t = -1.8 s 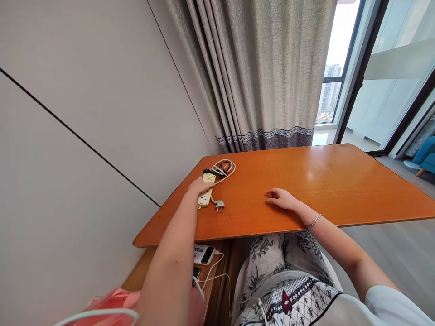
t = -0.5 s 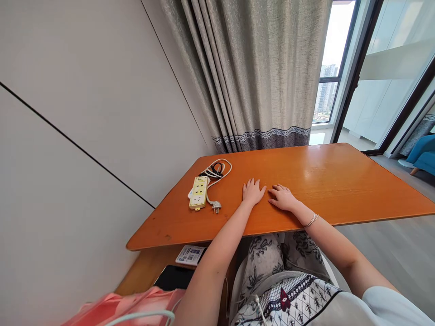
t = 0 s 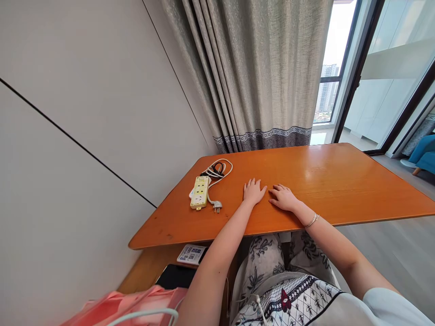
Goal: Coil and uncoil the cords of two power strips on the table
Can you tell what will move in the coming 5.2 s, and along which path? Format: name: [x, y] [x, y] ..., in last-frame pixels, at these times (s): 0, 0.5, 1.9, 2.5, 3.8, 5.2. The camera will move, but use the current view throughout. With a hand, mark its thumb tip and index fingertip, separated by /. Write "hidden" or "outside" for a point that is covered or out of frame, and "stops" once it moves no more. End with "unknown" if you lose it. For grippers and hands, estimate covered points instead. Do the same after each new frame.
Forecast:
yellow power strip with black cord: [200, 192] [200, 192] [200, 192] [200, 192] hidden [245, 188]
white power strip with white cord: [191, 194] [191, 194] [191, 194] [191, 194] hidden [242, 182]
left hand: [266, 186]/[263, 180] [265, 186]/[260, 181] [265, 186]/[260, 181] [261, 184]/[255, 175] unknown
right hand: [269, 200]/[268, 191] [270, 201]/[269, 191] [270, 201]/[269, 191] [270, 201]/[269, 191] [270, 194]/[271, 180] [277, 178]/[280, 166]

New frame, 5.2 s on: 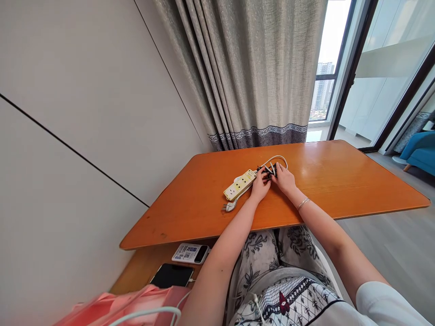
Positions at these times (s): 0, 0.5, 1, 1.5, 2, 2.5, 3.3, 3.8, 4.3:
yellow power strip with black cord: [240, 185] [238, 185] [238, 183] [239, 184] [235, 188] stops
white power strip with white cord: [237, 179] [236, 202] [237, 201] [238, 200] [238, 179] [244, 179] stops
left hand: [270, 181]/[265, 168] [270, 180]/[268, 173] [269, 183]/[270, 182] [273, 189]/[279, 188] [267, 183]/[273, 174] [269, 183]/[275, 181] [272, 181]/[272, 171] [271, 186]/[271, 169] [269, 184]/[266, 164]
right hand: [273, 174]/[276, 163] [275, 174]/[275, 165] [280, 170]/[279, 163] [279, 167]/[279, 171] [284, 163]/[283, 159] [295, 160]/[293, 157] [289, 164]/[296, 156] [276, 175]/[278, 171] [290, 163]/[284, 159]

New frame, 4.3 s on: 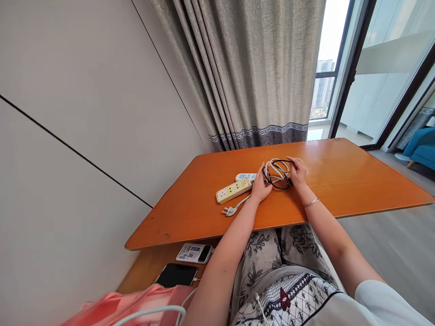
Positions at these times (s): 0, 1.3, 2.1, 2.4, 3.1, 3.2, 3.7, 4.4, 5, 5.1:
white power strip with white cord: [245, 177] [244, 176] [241, 176] [245, 175] [242, 174] [243, 173] [237, 172] stops
left hand: [270, 183]/[267, 164] [261, 174]/[262, 164] [252, 169]/[261, 167] [267, 174]/[270, 173] [275, 182]/[268, 185] [273, 180]/[267, 183] [254, 170]/[255, 171] [254, 172]/[249, 167] [285, 183]/[292, 182] [286, 184]/[291, 182]
right hand: [291, 162]/[285, 158] [281, 171]/[279, 168] [292, 162]/[290, 161] [291, 162]/[289, 159] [290, 162]/[292, 155] [290, 162]/[294, 153] [290, 161]/[291, 155] [296, 159]/[296, 157] [293, 161]/[290, 156] [293, 161]/[290, 156]

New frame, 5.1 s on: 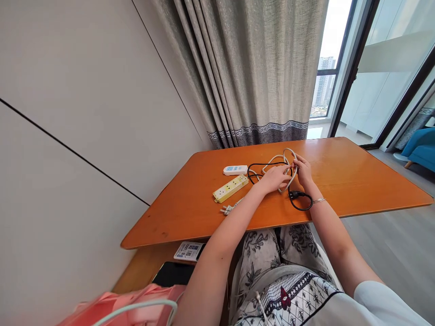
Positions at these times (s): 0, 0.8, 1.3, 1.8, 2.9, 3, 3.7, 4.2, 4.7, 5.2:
left hand: [286, 183]/[291, 181] [252, 152]/[251, 158] [251, 141]/[252, 152] [248, 146]/[251, 157] [270, 167]/[272, 171] [266, 167]/[269, 166] [268, 174]/[272, 172] [265, 175]/[266, 175] [266, 175]/[266, 173] [263, 171]/[261, 177]
right hand: [294, 160]/[291, 155] [301, 156]/[301, 155] [303, 156]/[302, 160] [298, 161]/[305, 153] [284, 164]/[284, 165] [286, 164]/[285, 163] [283, 166]/[282, 166] [276, 175]/[275, 177] [292, 162]/[291, 161] [299, 158]/[303, 161]

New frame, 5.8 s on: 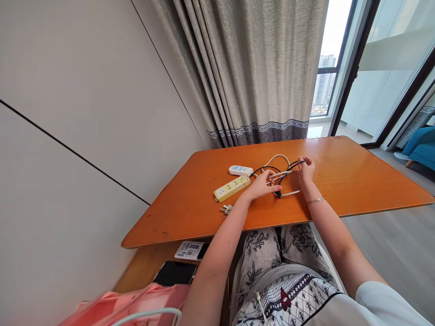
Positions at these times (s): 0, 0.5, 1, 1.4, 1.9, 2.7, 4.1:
yellow power strip with black cord: [232, 188] [231, 188] [227, 189] [225, 188] [251, 168] [257, 199] [255, 199]
white power strip with white cord: [241, 170] [239, 172] [234, 176] stops
left hand: [281, 187]/[273, 178] [268, 177]/[268, 179] [253, 175]/[255, 174] [250, 169]/[251, 167] [234, 135]/[237, 142] [260, 159]/[261, 167] [257, 158]/[256, 164]
right hand: [302, 156]/[307, 158] [313, 158]/[314, 159] unknown

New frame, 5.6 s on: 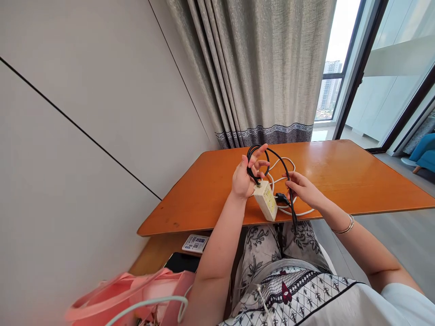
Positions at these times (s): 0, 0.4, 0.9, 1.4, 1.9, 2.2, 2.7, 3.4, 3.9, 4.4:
left hand: [245, 149]/[249, 169] [261, 158]/[260, 173] [268, 163]/[274, 163] [273, 162]/[272, 173] [266, 151]/[264, 169] [264, 147]/[267, 161] [266, 148]/[266, 170] [251, 148]/[254, 170] [257, 149]/[257, 171] [239, 145]/[246, 168]
right hand: [285, 182]/[280, 176] [281, 187]/[278, 185] [278, 200]/[265, 187] [280, 173]/[275, 168] [279, 156]/[268, 146] [279, 155]/[269, 152] [273, 161]/[276, 156] [281, 152]/[274, 148] [275, 162]/[275, 163] [277, 172]/[278, 177]

